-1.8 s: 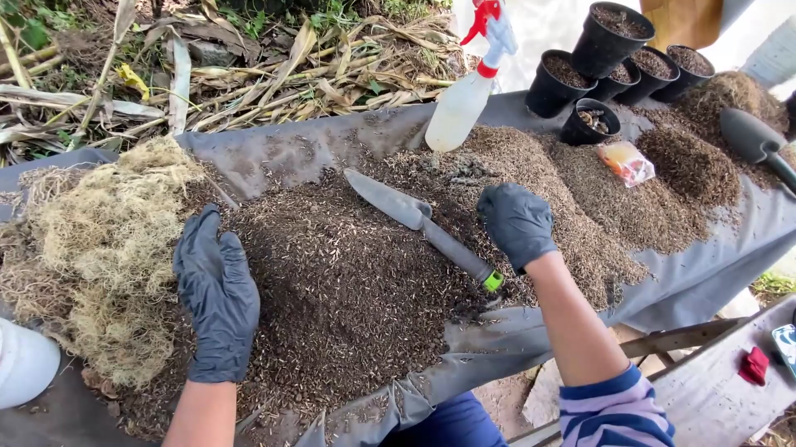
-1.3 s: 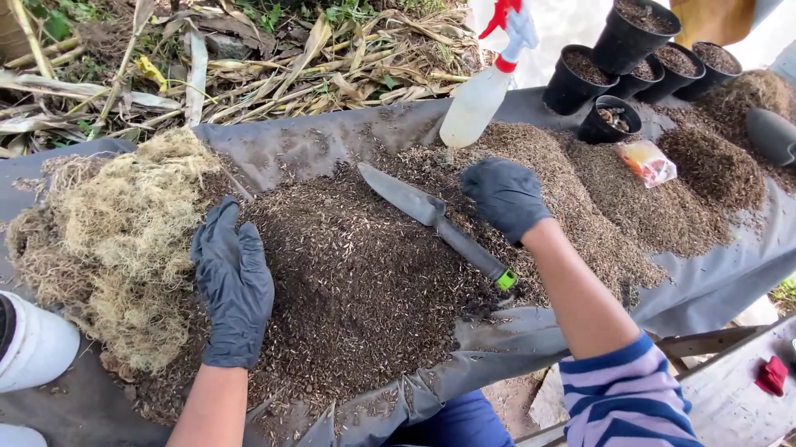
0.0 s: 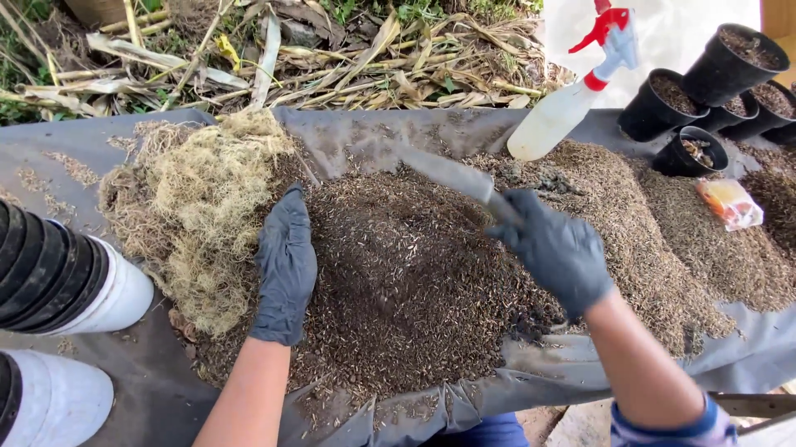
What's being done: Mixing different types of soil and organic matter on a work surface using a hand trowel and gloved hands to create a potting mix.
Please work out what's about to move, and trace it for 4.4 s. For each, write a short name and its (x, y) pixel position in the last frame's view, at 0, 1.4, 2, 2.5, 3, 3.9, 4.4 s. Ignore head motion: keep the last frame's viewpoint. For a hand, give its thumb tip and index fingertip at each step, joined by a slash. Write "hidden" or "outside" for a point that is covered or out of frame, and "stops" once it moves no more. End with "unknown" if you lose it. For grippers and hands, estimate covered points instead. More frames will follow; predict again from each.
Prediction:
grey hand trowel with green-tipped handle: (483, 194) (417, 267) (555, 267) (489, 242) (477, 360) (529, 241) (529, 264)
left hand: (309, 205)/(301, 182) (314, 212)/(305, 186) (330, 205)/(314, 196) (306, 188)/(307, 170) (265, 199)/(308, 191) (352, 218)/(349, 192) (411, 213)/(399, 200)
right hand: (512, 232)/(507, 207) (433, 291)/(433, 250) (560, 295)/(578, 272) (488, 265)/(501, 237) (489, 360)/(475, 328) (509, 270)/(532, 235) (521, 240)/(535, 224)

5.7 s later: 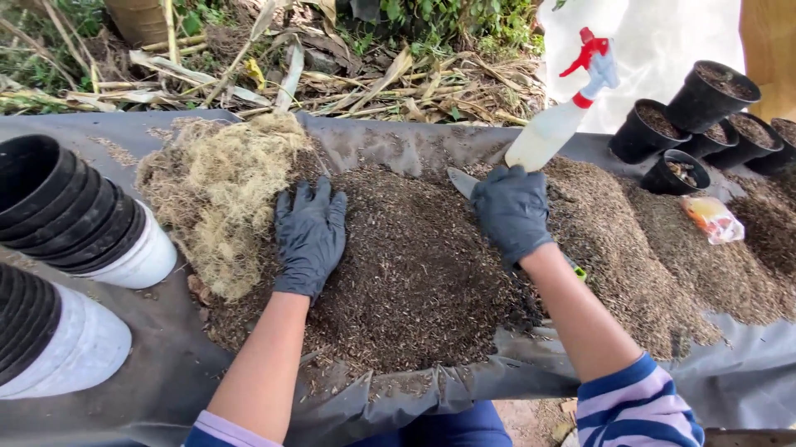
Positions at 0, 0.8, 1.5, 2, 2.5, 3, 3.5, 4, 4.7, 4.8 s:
grey hand trowel with green-tipped handle: (475, 192) (475, 192) (517, 215) (522, 215) (519, 212) (479, 162) (435, 169) (489, 179) (512, 182) (512, 178)
left hand: (344, 197)/(329, 179) (315, 189)/(306, 183) (331, 196)/(328, 195) (385, 168)/(377, 170) (392, 220)/(403, 194) (380, 222)/(367, 201) (335, 193)/(316, 187) (358, 207)/(350, 190) (362, 217)/(360, 202) (363, 216)/(364, 210)
right hand: (487, 205)/(492, 207) (386, 184)/(382, 169) (517, 221)/(528, 220) (517, 218)/(526, 223) (510, 221)/(523, 223) (473, 177)/(486, 176) (442, 178)/(447, 177) (488, 191)/(502, 190) (513, 190)/(516, 176) (510, 191)/(517, 174)

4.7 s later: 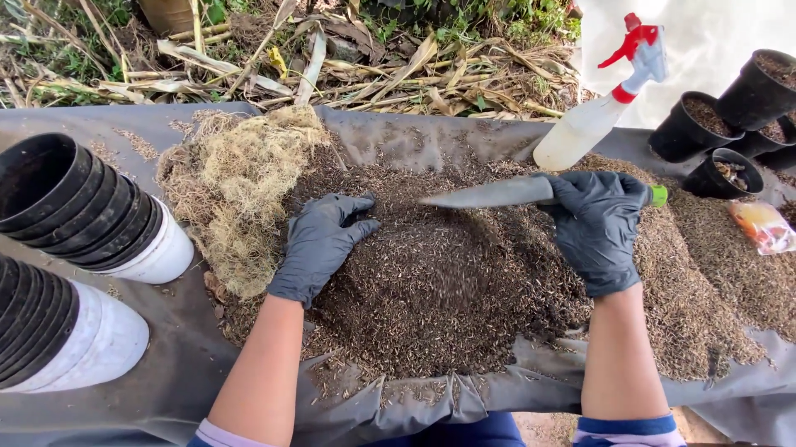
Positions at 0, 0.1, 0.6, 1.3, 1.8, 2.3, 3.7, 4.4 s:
grey hand trowel with green-tipped handle: (537, 190) (537, 185) (532, 189) (538, 185) (538, 185) (537, 185) (466, 349) (614, 327)
left hand: (375, 219)/(374, 202) (376, 218)/(378, 211) (400, 222)/(396, 222) (387, 228)/(379, 223) (355, 198)/(348, 206) (358, 208)/(351, 210) (321, 185)/(343, 179) (339, 256)/(309, 220)
right hand: (537, 193)/(541, 179) (534, 194)/(543, 176) (526, 194)/(535, 180) (530, 191)/(538, 177) (531, 188)/(540, 177) (532, 187)/(536, 177) (482, 352)/(488, 336) (615, 382)/(602, 353)

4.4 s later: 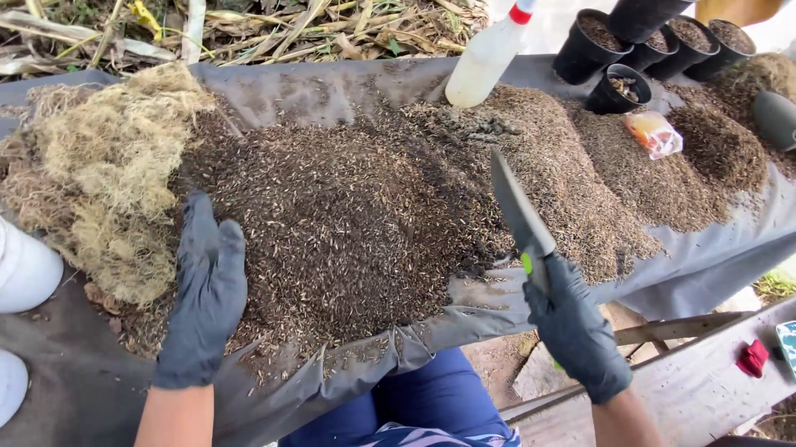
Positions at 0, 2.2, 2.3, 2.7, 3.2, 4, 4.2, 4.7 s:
grey hand trowel with green-tipped handle: (536, 246) (475, 301) (469, 296) (453, 245) (470, 190) (472, 198) (449, 191) (415, 130)
left hand: (232, 226)/(200, 194) (273, 238)/(213, 213) (278, 237)/(213, 213) (274, 237)/(213, 212) (281, 225)/(218, 206) (269, 215)/(224, 197) (256, 205)/(222, 187) (249, 147)/(247, 148)
right hand: (543, 295)/(530, 272) (470, 335)/(459, 321) (460, 344)/(464, 315) (450, 293)/(457, 248) (458, 228)/(467, 217) (470, 226)/(481, 215) (455, 228)/(462, 215) (425, 156)/(430, 153)

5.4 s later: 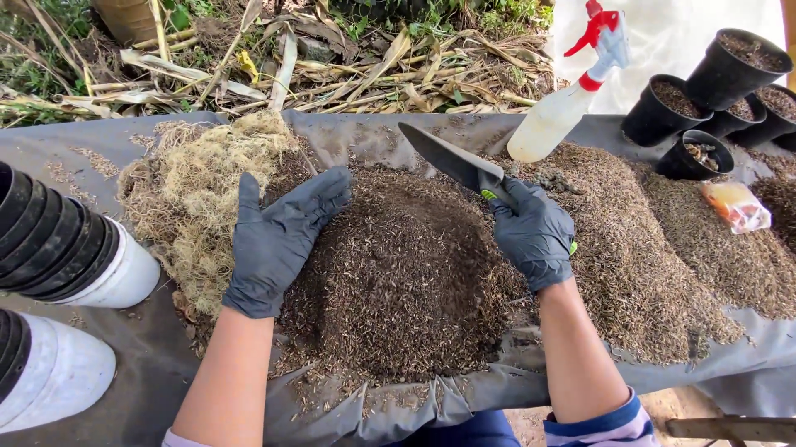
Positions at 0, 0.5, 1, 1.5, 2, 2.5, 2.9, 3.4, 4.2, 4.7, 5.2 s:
grey hand trowel with green-tipped handle: (486, 176) (482, 182) (480, 187) (471, 202) (487, 196) (499, 195) (464, 203) (500, 178) stops
left hand: (280, 182)/(337, 164) (226, 186)/(317, 167) (249, 184)/(315, 171) (339, 207)/(336, 188) (334, 214)/(328, 196) (335, 201)/(315, 185) (332, 196)/(338, 180) (321, 183)/(323, 178) (473, 243)/(451, 202) (446, 227)/(448, 232) (314, 180)/(323, 197)
right hand: (491, 202)/(501, 185) (485, 204)/(495, 188) (490, 207)/(497, 194) (478, 224)/(480, 210) (493, 212)/(498, 197) (506, 218)/(509, 204) (472, 227)/(478, 219) (506, 202)/(515, 185) (507, 197)/(517, 180) stops

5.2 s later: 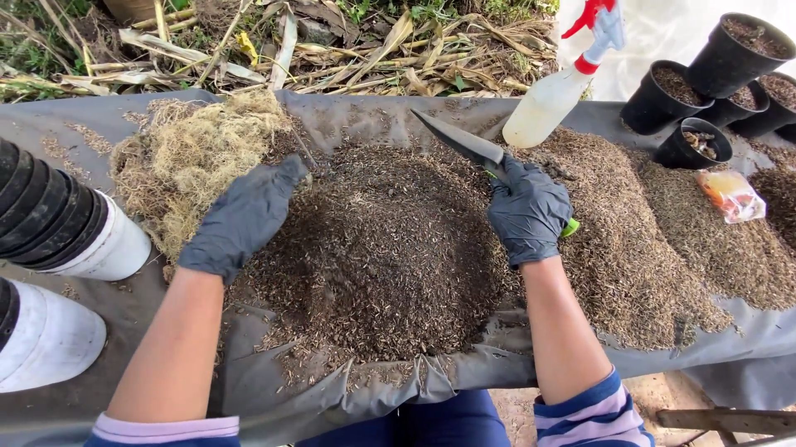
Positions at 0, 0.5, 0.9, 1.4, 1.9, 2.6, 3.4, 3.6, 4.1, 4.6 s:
left hand: (297, 153)/(310, 174) (371, 220)/(331, 194) (315, 176)/(308, 183) (249, 144)/(224, 133) (364, 183)/(356, 191) (212, 142)/(185, 115) (367, 215)/(352, 173) (309, 175)/(306, 166) (357, 160)/(356, 165) (412, 153)/(390, 150)

